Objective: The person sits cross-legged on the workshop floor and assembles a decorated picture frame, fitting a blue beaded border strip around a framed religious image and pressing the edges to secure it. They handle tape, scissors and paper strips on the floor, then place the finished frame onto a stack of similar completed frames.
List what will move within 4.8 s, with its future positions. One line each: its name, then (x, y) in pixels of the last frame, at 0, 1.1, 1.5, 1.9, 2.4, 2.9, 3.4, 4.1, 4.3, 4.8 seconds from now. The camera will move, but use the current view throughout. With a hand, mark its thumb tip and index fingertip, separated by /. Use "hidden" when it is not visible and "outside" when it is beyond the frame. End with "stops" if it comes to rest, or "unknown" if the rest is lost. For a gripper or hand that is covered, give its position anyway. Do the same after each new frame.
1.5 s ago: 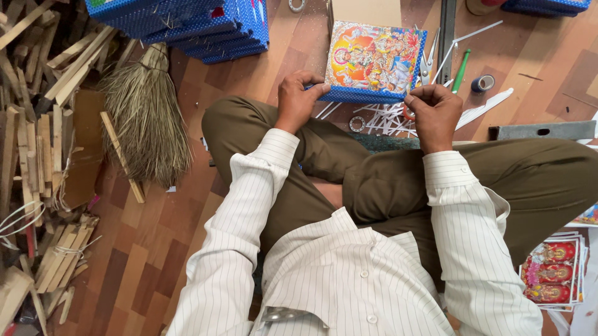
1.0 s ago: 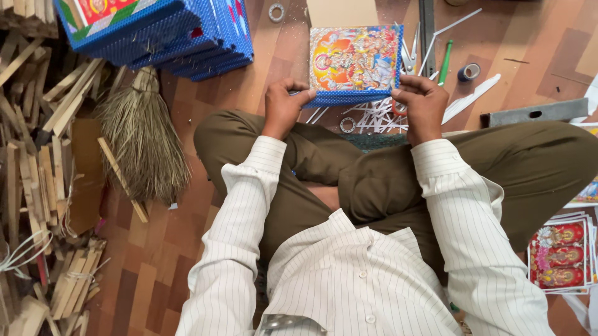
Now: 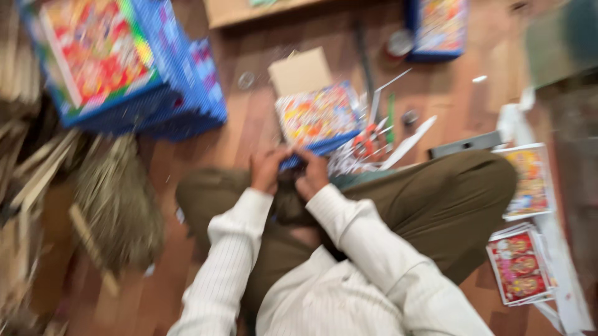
deity picture frame with blue border: (320, 117) (310, 200) (315, 202) (311, 207) (320, 218) (324, 224) (329, 210) (313, 210) stops
blue dotted border tape strip: (318, 148) (312, 188) (318, 197) (312, 202) (322, 215) (324, 222) (329, 207) (315, 202) (316, 202) (309, 204)
left hand: (287, 152)/(288, 147) (280, 186)/(281, 184) (284, 188)/(286, 191) (282, 193)/(284, 196) (317, 212)/(302, 191) (317, 215)/(304, 217) (321, 200)/(310, 197) (287, 195)/(282, 200) stops
right hand: (298, 146)/(296, 144) (348, 207)/(343, 196) (348, 216)/(348, 202) (341, 206)/(343, 210) (338, 216)/(342, 219) (335, 220)/(339, 224) (337, 226)/(340, 207) (325, 237)/(321, 216) (325, 237)/(322, 216) (325, 220)/(320, 209)

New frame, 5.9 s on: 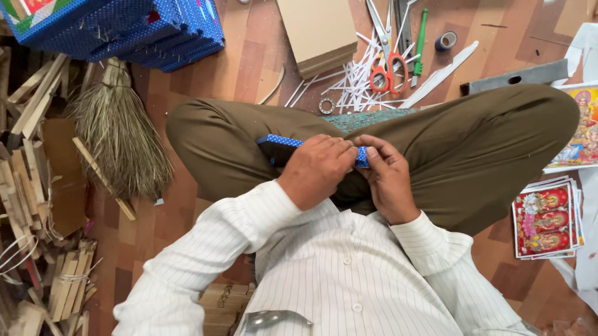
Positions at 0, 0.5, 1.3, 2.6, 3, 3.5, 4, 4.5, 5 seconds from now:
deity picture frame with blue border: (297, 149) (297, 146) (340, 150) (324, 29) stops
blue dotted border tape strip: (292, 142) (293, 139) (349, 150) (354, 83) (350, 86) (346, 86) (334, 90) (322, 85) (328, 81)
left hand: (346, 165)/(351, 153) (353, 159)/(354, 158) (329, 151)/(329, 150) (357, 121)/(354, 94) (350, 117)/(350, 97) (342, 120)/(340, 94) (322, 107)/(312, 109) (301, 94)/(287, 90) (301, 86)/(294, 79)
right hand: (374, 150)/(365, 139) (369, 148)/(366, 134) (368, 147)/(378, 124) (358, 48)/(349, 51) (353, 51)/(344, 56) (350, 52)/(344, 58) (351, 50)/(344, 54) (363, 42)/(353, 47) (360, 72)/(361, 66)

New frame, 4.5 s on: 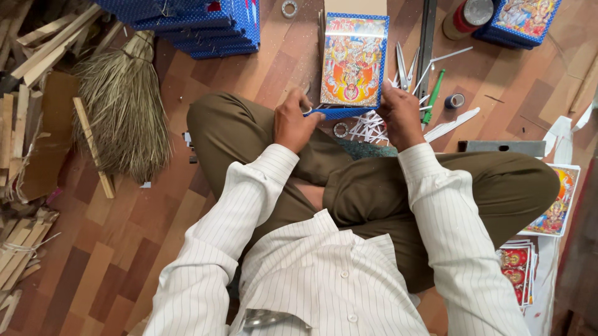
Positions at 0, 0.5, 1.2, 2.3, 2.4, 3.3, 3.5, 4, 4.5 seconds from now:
deity picture frame with blue border: (354, 61) (355, 60) (353, 64) (353, 61) (354, 59) (356, 60) (363, 65) (360, 128) (367, 135)
blue dotted border tape strip: (341, 112) (348, 110) (346, 109) (348, 111) (349, 111) (348, 111) (355, 121) (362, 123) (367, 127)
left hand: (321, 115)/(308, 108) (323, 107)/(317, 100) (321, 102)/(316, 101) (321, 103)/(319, 105) (322, 104)/(321, 105) (331, 107)/(330, 109) (345, 114)/(342, 110) (355, 138)/(348, 122) (367, 135)/(359, 122)
right hand: (386, 84)/(375, 86) (377, 109)/(380, 104) (374, 107)/(379, 105) (331, 102)/(347, 99) (331, 102)/(342, 99) (349, 95)/(351, 92) (357, 99)/(360, 93) (384, 139)/(384, 131) (378, 147)/(377, 129)

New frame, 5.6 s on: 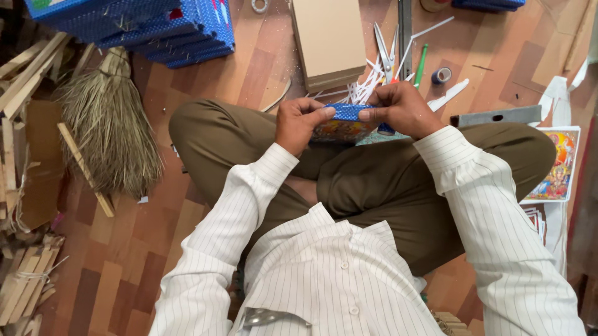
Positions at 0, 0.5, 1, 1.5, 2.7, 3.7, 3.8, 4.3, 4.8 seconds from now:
blue dotted border tape strip: (348, 112) (357, 110) (359, 110) (359, 109) (353, 108) stops
left hand: (330, 111)/(327, 115) (327, 107)/(325, 111) (328, 107)/(326, 111) (330, 107)/(327, 112) (338, 105)/(334, 112) stops
right hand: (363, 116)/(366, 113) (430, 43)/(431, 43) (412, 47)/(423, 42) (412, 47)/(422, 48) (372, 105)/(371, 103) (369, 106)/(370, 100) (370, 106)/(370, 100) (370, 102)/(370, 95) (368, 101)/(369, 96)

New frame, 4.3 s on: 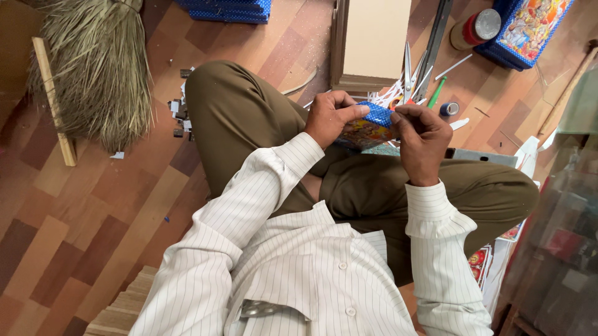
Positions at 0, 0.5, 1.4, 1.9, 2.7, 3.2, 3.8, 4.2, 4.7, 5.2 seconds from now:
blue dotted border tape strip: (377, 115) (377, 114) (378, 114) (375, 113) (376, 114) (386, 117) (379, 128) (374, 125) (384, 124) (365, 127)
left hand: (365, 109)/(357, 113) (364, 109)/(357, 113) (366, 109)/(357, 115) (366, 106)/(360, 112) (366, 106)/(360, 113) (365, 106)/(359, 113) (372, 118)/(366, 120) (366, 116)/(355, 118) (364, 115)/(357, 117) (353, 115)/(357, 112)
right hand: (396, 115)/(398, 109) (395, 115)/(397, 110) (396, 110)/(403, 107) (388, 112)/(396, 109) (394, 106)/(400, 103) (439, 91)/(440, 95) (388, 128)/(389, 129) (383, 122)/(386, 128) (382, 140)/(384, 128) (377, 137)/(380, 128)

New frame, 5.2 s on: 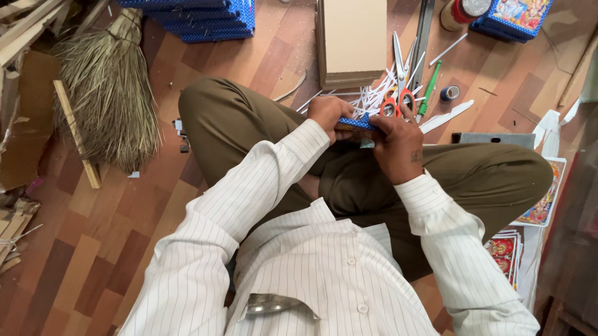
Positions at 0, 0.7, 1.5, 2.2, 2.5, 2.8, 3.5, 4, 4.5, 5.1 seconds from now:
deity picture frame with blue border: (360, 129) (354, 124) (368, 119) (373, 124) (373, 124) (373, 127) (373, 128) (373, 128) (369, 132) (371, 134)
blue dotted border tape strip: (360, 122) (357, 112) (373, 111) (387, 121) (388, 122) (388, 126) (388, 126) (382, 124) (368, 129) (371, 130)
left hand: (348, 112)/(352, 108) (345, 117)/(342, 106) (362, 115)/(358, 105) (361, 120)/(365, 103) (360, 121)/(368, 102) (357, 125)/(369, 106) (359, 127)/(369, 109) (354, 123)/(364, 100) (367, 119)/(371, 110) (367, 123)/(361, 117)
right hand: (371, 130)/(372, 121) (373, 126)/(374, 112) (353, 143)/(368, 148) (331, 165)/(343, 159) (329, 169)/(343, 161) (328, 174)/(341, 165) (329, 173)/(340, 166) (349, 148)/(355, 143) (373, 133)/(379, 128) (373, 138)/(367, 132)

